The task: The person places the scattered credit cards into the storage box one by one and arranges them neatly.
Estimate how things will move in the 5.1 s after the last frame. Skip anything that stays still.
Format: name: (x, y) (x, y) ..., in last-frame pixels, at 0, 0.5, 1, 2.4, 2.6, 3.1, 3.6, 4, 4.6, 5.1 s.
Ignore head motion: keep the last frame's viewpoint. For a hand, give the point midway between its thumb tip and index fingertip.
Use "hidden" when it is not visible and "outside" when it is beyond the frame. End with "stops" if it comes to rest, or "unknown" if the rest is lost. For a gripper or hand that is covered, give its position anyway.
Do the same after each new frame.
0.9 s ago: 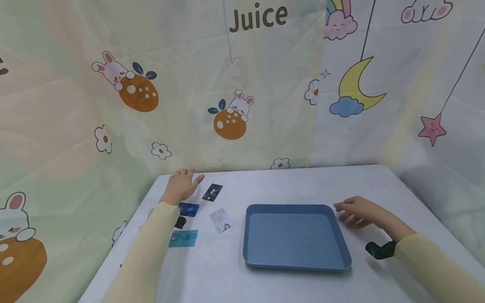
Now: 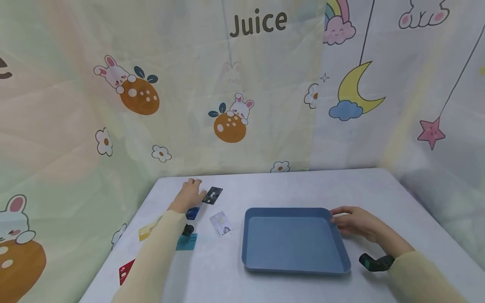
black VIP card: (212, 195) (212, 195) (215, 193) (219, 194) (221, 193) (222, 191) (223, 189) (227, 191) (238, 193) (250, 195)
left hand: (203, 187) (206, 193) (210, 198) (214, 198) (216, 198) (219, 195) (216, 189) (217, 189) (227, 192) (238, 195)

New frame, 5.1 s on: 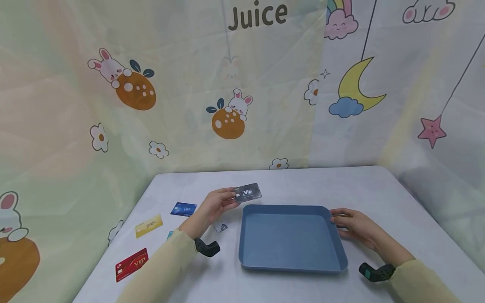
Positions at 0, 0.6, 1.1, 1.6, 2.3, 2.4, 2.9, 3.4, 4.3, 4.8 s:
black VIP card: (248, 193) (262, 206) (274, 216) (284, 224) (295, 228) (296, 229) (298, 230) (298, 235) (309, 245) (313, 245)
blue storage tray: (291, 238) (291, 238) (291, 238) (291, 238) (288, 228) stops
left hand: (236, 193) (251, 204) (262, 215) (272, 221) (283, 225) (284, 226) (286, 226) (289, 230) (295, 234) (300, 236)
right hand: (333, 218) (333, 217) (333, 218) (334, 218) (329, 208) (329, 208) (329, 213) stops

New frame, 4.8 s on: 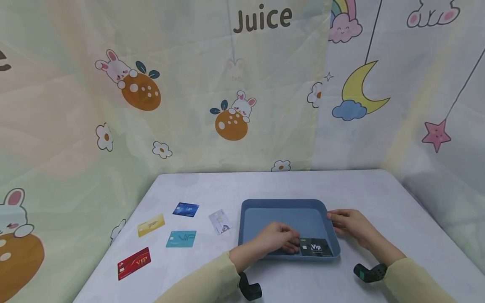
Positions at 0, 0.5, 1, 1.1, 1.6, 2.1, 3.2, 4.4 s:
left hand: (301, 238) (300, 237) (300, 238) (300, 238) (299, 237) (291, 231) (242, 201) (220, 206)

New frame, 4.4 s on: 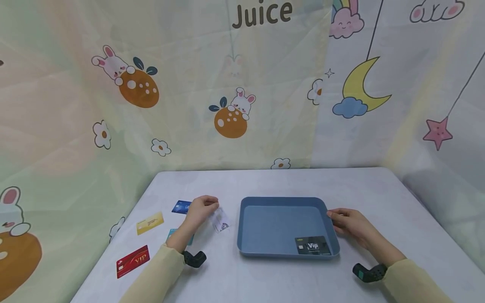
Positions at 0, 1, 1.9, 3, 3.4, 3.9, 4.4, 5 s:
white card with diamond print: (220, 219) (221, 219) (220, 219) (221, 213) (220, 206) (222, 200) (229, 198) (242, 199)
left hand: (219, 204) (226, 217) (221, 211) (214, 205) (211, 203) (211, 200) (217, 198) (230, 199)

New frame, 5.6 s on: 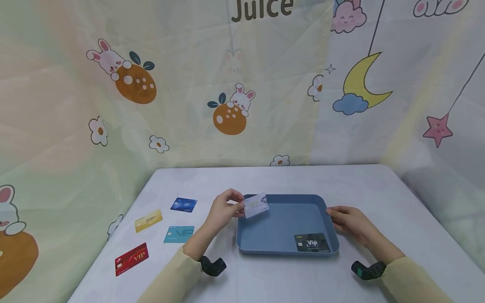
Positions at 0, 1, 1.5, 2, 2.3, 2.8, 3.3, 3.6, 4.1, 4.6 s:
white card with diamond print: (255, 205) (271, 214) (280, 217) (290, 216) (295, 215) (305, 223) (311, 226) stops
left hand: (245, 203) (265, 210) (272, 213) (281, 214) (285, 214) (292, 217) (297, 219) (301, 220) (315, 241) (315, 238)

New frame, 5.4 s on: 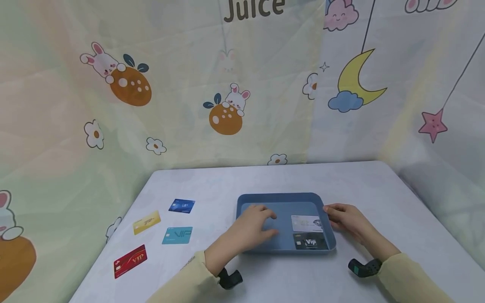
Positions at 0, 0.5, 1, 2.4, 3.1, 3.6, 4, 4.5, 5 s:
red VIP card: (130, 262) (130, 262) (130, 262) (135, 259) (135, 260) (136, 249) (140, 242) (155, 228) (173, 214)
left hand: (279, 227) (257, 228) (226, 224) (132, 252) (133, 259) (123, 248) (129, 234) (144, 223) (161, 213)

